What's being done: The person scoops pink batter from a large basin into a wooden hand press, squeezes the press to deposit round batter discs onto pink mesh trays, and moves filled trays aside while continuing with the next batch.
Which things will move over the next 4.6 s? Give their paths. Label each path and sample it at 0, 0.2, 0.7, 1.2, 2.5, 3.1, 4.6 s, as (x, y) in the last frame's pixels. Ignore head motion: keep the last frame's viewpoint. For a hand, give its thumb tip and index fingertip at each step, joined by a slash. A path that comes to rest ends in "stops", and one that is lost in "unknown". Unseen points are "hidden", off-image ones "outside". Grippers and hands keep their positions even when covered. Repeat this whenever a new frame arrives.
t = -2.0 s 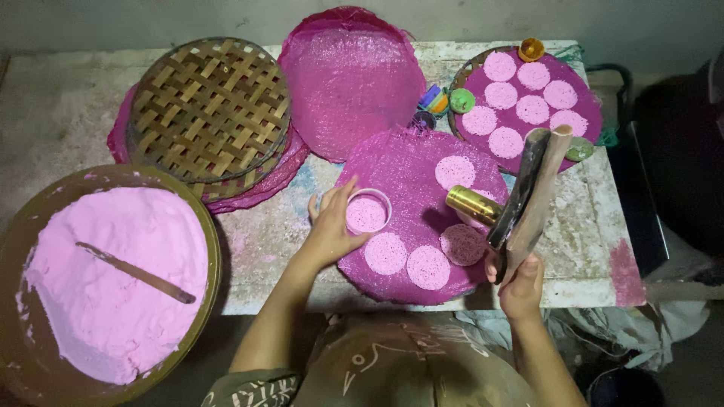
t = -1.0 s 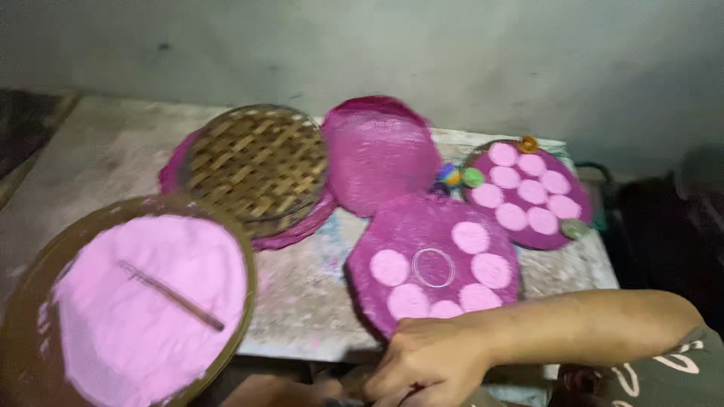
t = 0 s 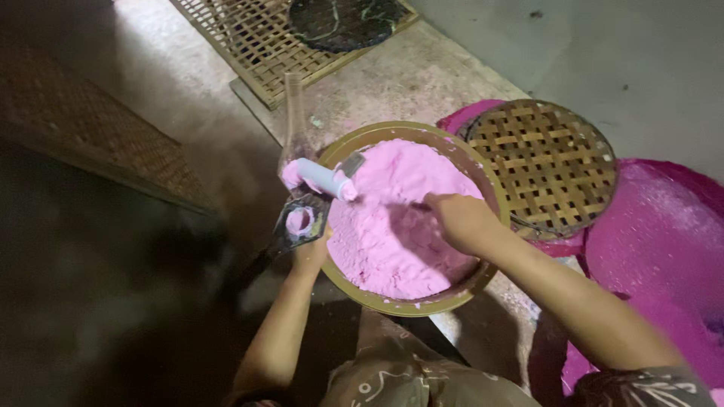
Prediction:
wooden hand press with brass cylinder: (303, 201) (304, 205) (298, 203) (400, 254) (435, 259) (381, 209) (398, 233)
wooden-handled batter spatula: (416, 207) (365, 198) (415, 258) (487, 274) (495, 300) (464, 233) (451, 246)
left hand: (326, 217)/(324, 221) (326, 215)/(325, 220) (322, 211)/(319, 209) (412, 278)/(402, 222) (421, 256)/(432, 218) (403, 226)/(399, 222) (411, 243)/(412, 221)
right hand: (436, 218)/(427, 207) (381, 210)/(375, 206) (427, 263)/(412, 261) (504, 284)/(481, 272) (523, 315)/(503, 289) (521, 285)/(497, 249) (503, 268)/(492, 241)

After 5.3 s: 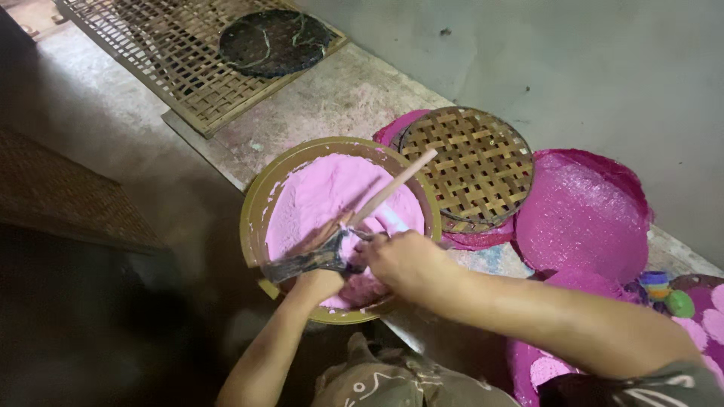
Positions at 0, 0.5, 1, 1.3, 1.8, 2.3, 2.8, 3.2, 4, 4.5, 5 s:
wooden hand press with brass cylinder: (339, 241) (303, 203) (320, 203) (325, 211) (264, 205) (538, 370) outside outside outside (646, 405) outside
wooden-handled batter spatula: (364, 236) (354, 262) (392, 226) (381, 232) (358, 309) stops
left hand: (347, 247)/(340, 244) (325, 213)/(301, 180) (331, 213)/(285, 167) (324, 219)/(298, 172) (297, 237)/(299, 234) (516, 402)/(516, 366) outside outside (616, 335)/(669, 355) (575, 296)/(583, 303) (593, 300)/(601, 309)
right hand: (386, 259)/(384, 248) (382, 272)/(363, 243) (408, 245)/(389, 227) (411, 240)/(396, 234) (392, 255)/(385, 227) (671, 400)/(639, 294) outside outside outside outside outside

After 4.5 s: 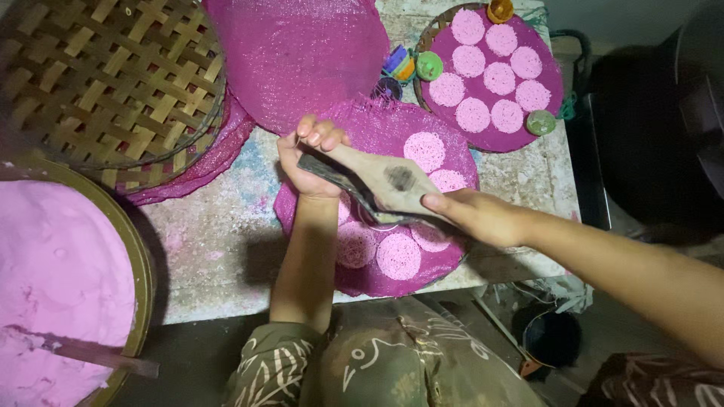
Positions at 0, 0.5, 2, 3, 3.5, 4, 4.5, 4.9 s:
wooden hand press with brass cylinder: (390, 189) (403, 180) (499, 211) (504, 202) (497, 208) (428, 194) (353, 173) (367, 169)
clear plastic ring mold: (379, 215) (379, 215) (387, 216) (345, 210) stops
left hand: (294, 136)/(302, 138) (316, 124)/(327, 127) (376, 238)/(381, 175) (323, 243)/(284, 214) (351, 230)/(321, 172) (335, 169)/(339, 137) (229, 124)/(265, 136) (259, 127)/(287, 142)
right hand: (430, 198)/(436, 228) (434, 194)/(444, 211) (525, 267)/(480, 249) (525, 260)/(475, 245) (519, 264)/(471, 239) (461, 233)/(438, 245) (386, 181)/(397, 195) (392, 181)/(416, 195)

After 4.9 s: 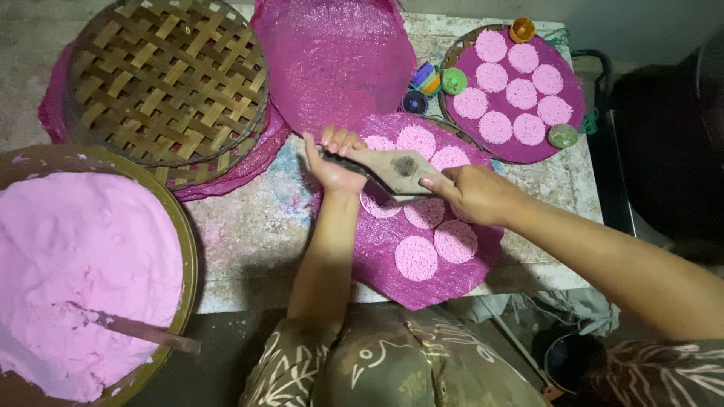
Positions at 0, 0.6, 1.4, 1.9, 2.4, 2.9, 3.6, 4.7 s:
wooden hand press with brass cylinder: (398, 172) (392, 173) (406, 165) (445, 175) (466, 202) (474, 207) (488, 205) (317, 365)
clear plastic ring mold: (381, 200) (381, 200) (381, 200) (389, 203) (390, 202) (386, 200) (379, 202) (357, 208)
left hand: (299, 131)/(324, 145) (292, 124)/(316, 139) (346, 149)/(371, 158) (364, 220)/(386, 213) (376, 220)/(377, 214) (364, 206)/(369, 185) (389, 230)/(351, 176) (266, 371)/(281, 352)
right hand: (424, 182)/(445, 197) (414, 181)/(430, 196) (433, 179)/(440, 188) (471, 202)/(453, 201) (492, 236)/(465, 233) (501, 245)/(470, 240) (512, 245)/(478, 238) outside/(322, 370)

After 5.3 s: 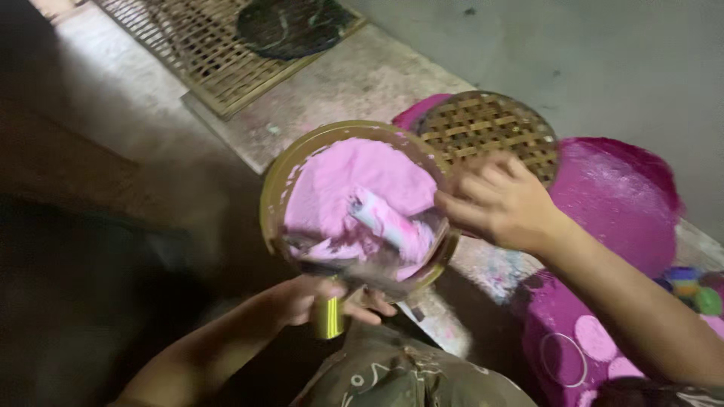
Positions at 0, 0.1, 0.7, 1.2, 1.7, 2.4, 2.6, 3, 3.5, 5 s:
wooden hand press with brass cylinder: (362, 260) (349, 226) (273, 199) (278, 195) (345, 222) (327, 189) (347, 187) (352, 185) (370, 212) (354, 219)
wooden-handled batter spatula: (386, 299) (386, 299) (350, 222) (394, 273) (385, 223) (384, 227) (386, 224) (408, 211) (411, 226) (379, 236)
left hand: (354, 287)/(370, 285) (341, 258)/(351, 259) (294, 213)/(289, 209) (296, 205)/(284, 197) (361, 241)/(357, 210) (345, 200)/(335, 182) (359, 205)/(349, 185) (359, 203)/(346, 179) (372, 222)/(357, 182) (360, 227)/(360, 203)
right hand: (467, 217)/(453, 200) (430, 200)/(424, 178) (375, 249)/(353, 224) (413, 280)/(388, 273) (413, 247)/(402, 236) (426, 256)/(418, 233) (404, 252)/(398, 222) (415, 236)/(409, 214) (425, 234)/(420, 228) (408, 252)/(409, 241)

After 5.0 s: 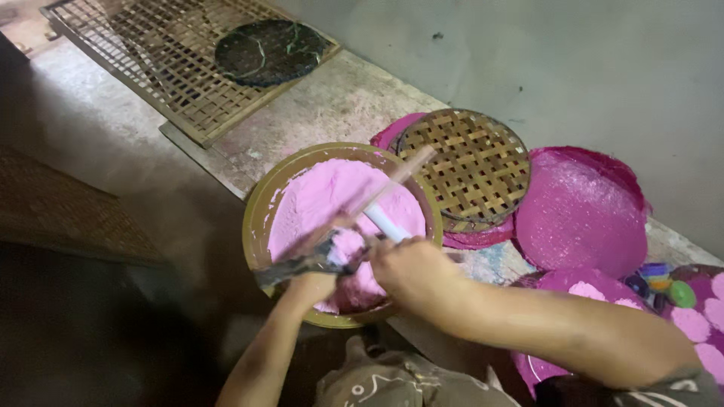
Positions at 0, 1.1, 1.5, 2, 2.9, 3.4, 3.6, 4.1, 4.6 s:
wooden hand press with brass cylinder: (339, 237) (261, 178) (502, 320) outside (625, 406) (603, 399) (609, 394) (593, 396) (601, 384)
wooden-handled batter spatula: (364, 253) (360, 248) (348, 257) stops
left hand: (345, 245)/(344, 222) (295, 210)/(295, 208) (465, 350)/(483, 325) outside (539, 298)/(556, 297) (524, 298)/(537, 301) (534, 286)/(547, 294) (524, 287)/(538, 297) (535, 273)/(553, 289)
right hand: (394, 267)/(394, 256) (376, 262)/(363, 231) (614, 308)/(595, 223) outside outside outside outside outside outside

